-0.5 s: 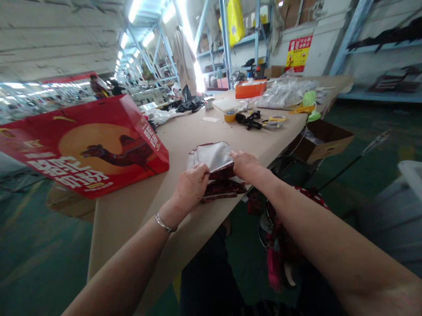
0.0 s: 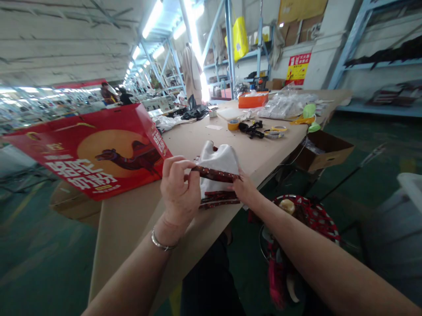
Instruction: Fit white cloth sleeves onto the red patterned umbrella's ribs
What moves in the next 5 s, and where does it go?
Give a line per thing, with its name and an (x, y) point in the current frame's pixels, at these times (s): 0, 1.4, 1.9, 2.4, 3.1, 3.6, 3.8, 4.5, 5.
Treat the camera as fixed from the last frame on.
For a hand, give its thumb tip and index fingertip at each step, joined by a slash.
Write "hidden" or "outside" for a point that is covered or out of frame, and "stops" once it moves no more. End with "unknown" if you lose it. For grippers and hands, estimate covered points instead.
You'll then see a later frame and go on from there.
red patterned sleeve with white lining: (218, 169) (289, 222) (291, 219) (293, 215) (321, 173) (303, 232) (308, 222) stops
red patterned sleeve with white lining: hidden (226, 172) (226, 172) (226, 172) (226, 172) (226, 172) (226, 172) (219, 166) (215, 171)
left hand: (194, 173)/(196, 169) (277, 221)/(277, 223) unknown

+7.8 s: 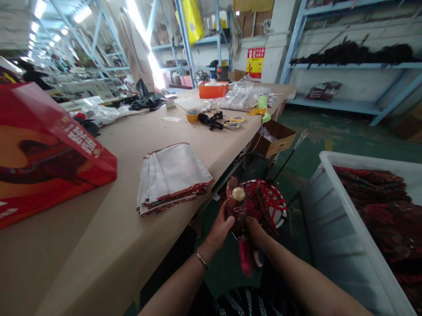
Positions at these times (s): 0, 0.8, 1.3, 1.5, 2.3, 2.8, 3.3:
red patterned sleeve with white lining: (237, 209) (240, 191) (271, 194) (261, 214) (244, 198) stops
red patterned sleeve with white lining: (179, 171) (179, 171) (179, 171) (179, 171) (166, 166) (166, 169) (163, 170)
right hand: (236, 217)/(236, 217) (241, 179)/(236, 177) (267, 171)/(267, 174) (262, 194)/(266, 194) (176, 183)/(176, 183) (187, 168)/(179, 165) (185, 166)/(175, 160)

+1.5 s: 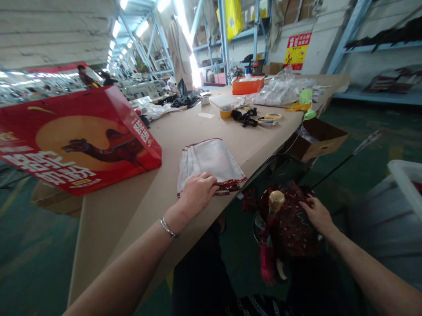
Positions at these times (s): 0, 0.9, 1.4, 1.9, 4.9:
red patterned sleeve with white lining: (295, 224) (287, 203) (287, 203) (287, 203) hidden
red patterned sleeve with white lining: (216, 162) (206, 159) (205, 162) (203, 163) (300, 210)
left hand: (218, 186)/(217, 188) (203, 181)/(204, 185) (193, 179)/(193, 183) (179, 170)/(181, 171) (206, 187)/(208, 186)
right hand: (300, 201)/(304, 202) (214, 176)/(213, 176) (224, 163)/(216, 159) (224, 161)/(215, 154) (303, 205)/(305, 208)

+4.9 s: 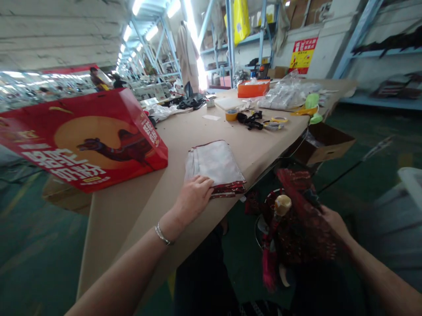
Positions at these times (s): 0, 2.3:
red patterned sleeve with white lining: (219, 165) (208, 167)
left hand: (212, 188)/(214, 188) (194, 161)/(188, 157)
right hand: (309, 210)/(310, 213) (227, 166)/(222, 153)

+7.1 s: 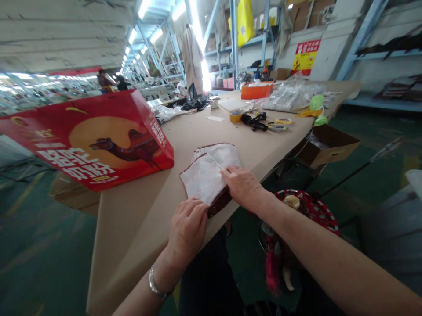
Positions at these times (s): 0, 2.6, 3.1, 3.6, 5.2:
red patterned sleeve with white lining: (205, 181) (286, 214) (297, 197) hidden (306, 209)
red patterned sleeve with white lining: (226, 154) (226, 154) (226, 154) (226, 154) (208, 157)
left hand: (204, 209)/(209, 209) (283, 211)/(279, 200) (272, 186)/(273, 194) (206, 190)/(208, 186) (186, 159)/(186, 155)
right hand: (230, 181)/(222, 178) (284, 219)/(280, 224) (303, 200)/(290, 192) unknown

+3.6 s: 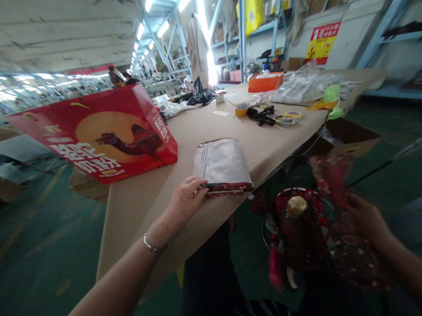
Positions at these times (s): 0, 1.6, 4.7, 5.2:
red patterned sleeve with white lining: (226, 163) (207, 153) (315, 240) (310, 211)
left hand: (206, 187)/(208, 183) (184, 154)/(184, 150) (216, 188)/(220, 188) (214, 177)/(217, 180)

